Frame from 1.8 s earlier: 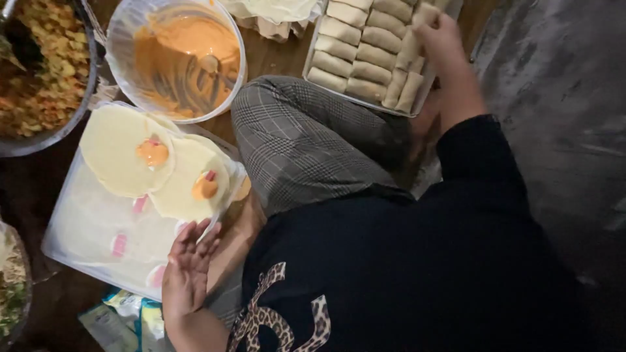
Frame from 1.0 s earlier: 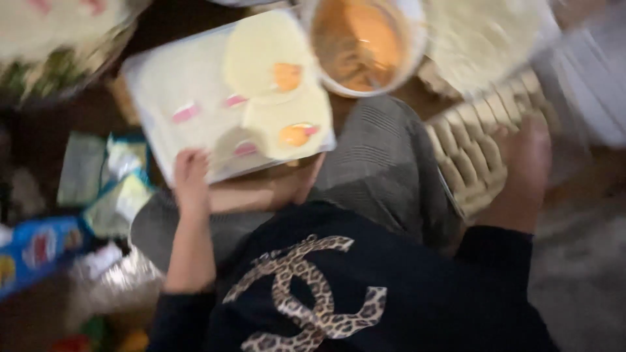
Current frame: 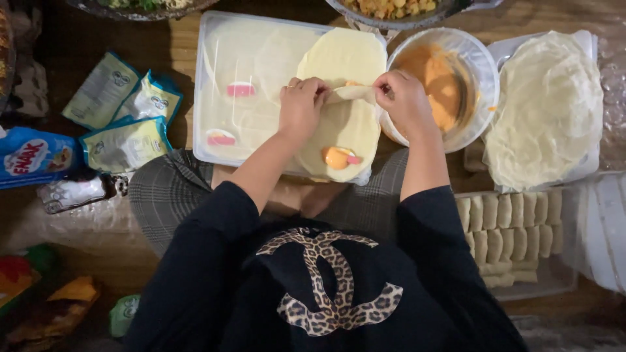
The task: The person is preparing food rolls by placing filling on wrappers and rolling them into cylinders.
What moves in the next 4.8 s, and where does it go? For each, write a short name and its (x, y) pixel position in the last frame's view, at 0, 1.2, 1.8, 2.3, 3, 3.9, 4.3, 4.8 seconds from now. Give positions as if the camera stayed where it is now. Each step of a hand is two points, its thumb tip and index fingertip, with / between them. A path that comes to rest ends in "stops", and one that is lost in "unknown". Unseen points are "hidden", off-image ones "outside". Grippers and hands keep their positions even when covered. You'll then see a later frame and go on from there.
filled pastry wrapper: (342, 68) (348, 70) (358, 70) (355, 69) (357, 70) (357, 68) (359, 63) (364, 46)
left hand: (327, 94)/(326, 93) (328, 101)/(329, 94) (377, 114)/(371, 90) (350, 109)/(345, 84) (348, 110)/(350, 88) (345, 98)/(348, 80) (354, 74)/(340, 54) (344, 48)/(338, 36)
right hand: (374, 91)/(377, 89) (392, 89)/(381, 68) (382, 93)/(381, 91) (367, 93)/(366, 90) (363, 109)/(365, 87) (368, 103)/(374, 83) (373, 75)/(372, 68) (385, 42)/(382, 39)

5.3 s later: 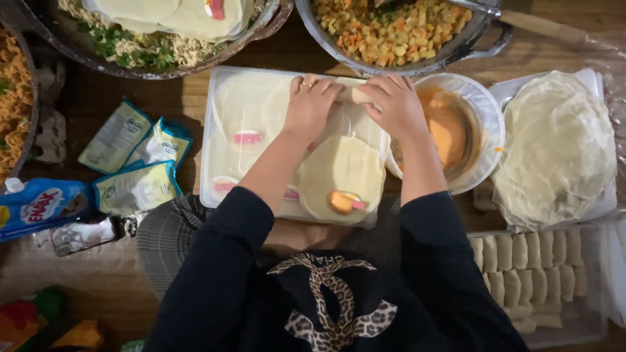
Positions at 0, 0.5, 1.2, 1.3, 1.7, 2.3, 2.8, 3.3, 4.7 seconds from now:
filled pastry wrapper: (352, 94) (353, 93) (361, 70) (361, 71) (346, 172) (302, 271) (303, 264) (337, 283) (579, 303)
left hand: (337, 103)/(341, 86) (333, 107)/(336, 98) (335, 91)/(341, 74) (336, 89)/(340, 74) (326, 112)/(360, 116) (262, 151)/(330, 147) (258, 153)/(324, 144) (266, 164)/(350, 167) (312, 206)/(321, 204)
right hand: (365, 102)/(359, 88) (366, 110)/(360, 91) (367, 89)/(364, 64) (366, 81)/(367, 58) (334, 136)/(336, 110) (307, 255)/(320, 183) (316, 257)/(339, 199) (320, 252)/(353, 184) (568, 297)/(565, 298)

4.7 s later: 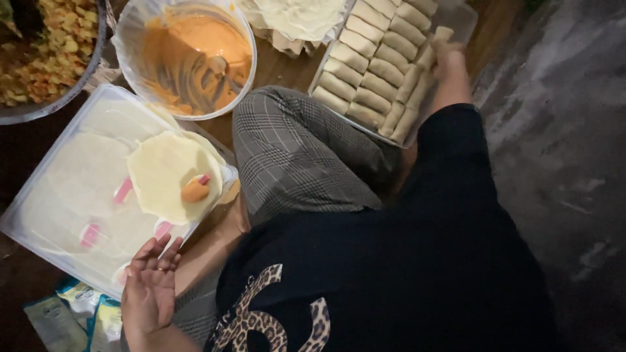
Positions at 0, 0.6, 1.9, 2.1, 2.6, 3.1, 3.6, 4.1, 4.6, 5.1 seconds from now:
filled pastry wrapper: (442, 39) hidden (408, 107) stops
filled pastry wrapper: (174, 178) (174, 178) (156, 190) (156, 191) (166, 177) (161, 176) (158, 181) stops
left hand: (133, 263)/(153, 241) (166, 241)/(154, 240) (138, 238)/(140, 240) (155, 250)/(147, 246) (152, 241)/(149, 234) (164, 216)/(147, 209) (171, 229)/(151, 211) (176, 237)/(156, 217) (170, 243)/(152, 220) (169, 247)/(151, 223)
right hand: (437, 40)/(440, 41) (366, 52)/(371, 33) (142, 245)/(130, 246) (135, 265)/(125, 263) (190, 202)/(177, 197) (149, 228)/(145, 231) (155, 229)/(150, 228) (93, 189)/(78, 182) (67, 182)/(65, 186) (59, 190)/(57, 194)

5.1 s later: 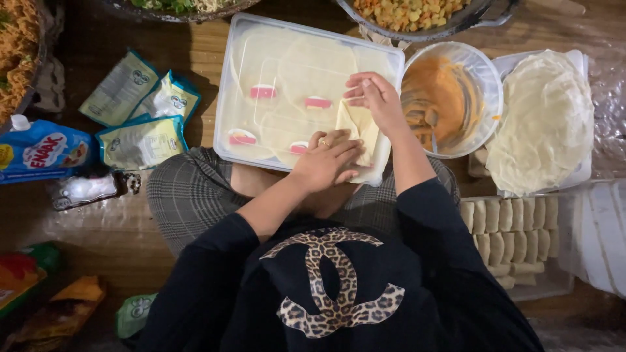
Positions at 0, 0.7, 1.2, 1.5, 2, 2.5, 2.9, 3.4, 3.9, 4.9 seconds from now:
filled pastry wrapper: (357, 132) (357, 128) (359, 126) (360, 126) (362, 120) (365, 110) (363, 102) (373, 93) (350, 119) (490, 174)
left hand: (359, 174)/(361, 149) (342, 171)/(348, 139) (346, 161)/(348, 141) (347, 145)/(343, 136) (340, 128)/(341, 117) (346, 120)/(351, 109) (347, 96)/(353, 85) (353, 112)/(364, 85) (304, 90)/(361, 101) (416, 175)/(418, 186)
right hand: (367, 80)/(354, 77) (395, 109)/(386, 108) (365, 157)/(364, 142) (370, 149)/(372, 140) (375, 135)/(375, 124) (372, 127)/(372, 108) (382, 105)/(378, 98) (379, 95)/(390, 73) (338, 162)/(353, 103) (496, 173)/(496, 167)

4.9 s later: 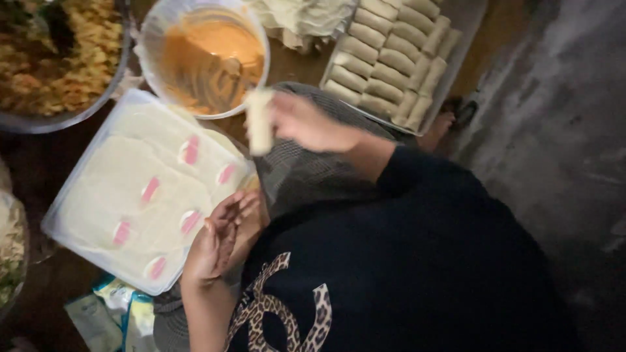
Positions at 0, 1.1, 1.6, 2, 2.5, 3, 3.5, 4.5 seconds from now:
clear plastic lid: (147, 191) (131, 187) (104, 202) (119, 159) outside outside outside outside
left hand: (201, 220)/(243, 191) (112, 270)/(80, 282) (75, 302)/(83, 299) (4, 341)/(17, 325) outside outside outside outside
right hand: (259, 116)/(256, 110) (354, 27)/outside (162, 173)/(166, 161) (187, 124)/(179, 124) outside outside outside outside

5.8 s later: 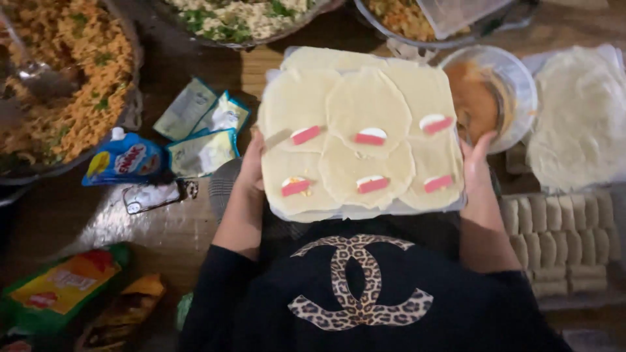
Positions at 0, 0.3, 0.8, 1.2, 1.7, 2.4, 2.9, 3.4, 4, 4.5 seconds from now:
tray of topped wrappers: (360, 135) (353, 125) (344, 120) (346, 126) (340, 133) (341, 131) (348, 131) (349, 133) (336, 136) (342, 133)
small metal spoon: hidden hidden (441, 124) (490, 129) (514, 127) (461, 144) (416, 125) (463, 101) (500, 141) (462, 147)
left hand: (247, 125)/(254, 109) (250, 90)/(270, 100) (265, 91)/(262, 94) (248, 123)/(265, 131) (255, 123)/(264, 133) (246, 118)/(269, 125) (244, 120)/(267, 126) (248, 121)/(268, 128) (242, 126)/(266, 131) (247, 123)/(271, 129)
right hand: (495, 135)/(445, 129) (468, 125)/(439, 125) (458, 128)/(434, 132) (499, 130)/(498, 131) (536, 133)/(539, 135) (489, 155)/(485, 155) (447, 153)/(447, 144) (483, 137)/(482, 130) (517, 143)/(525, 143) (493, 163)/(489, 165)

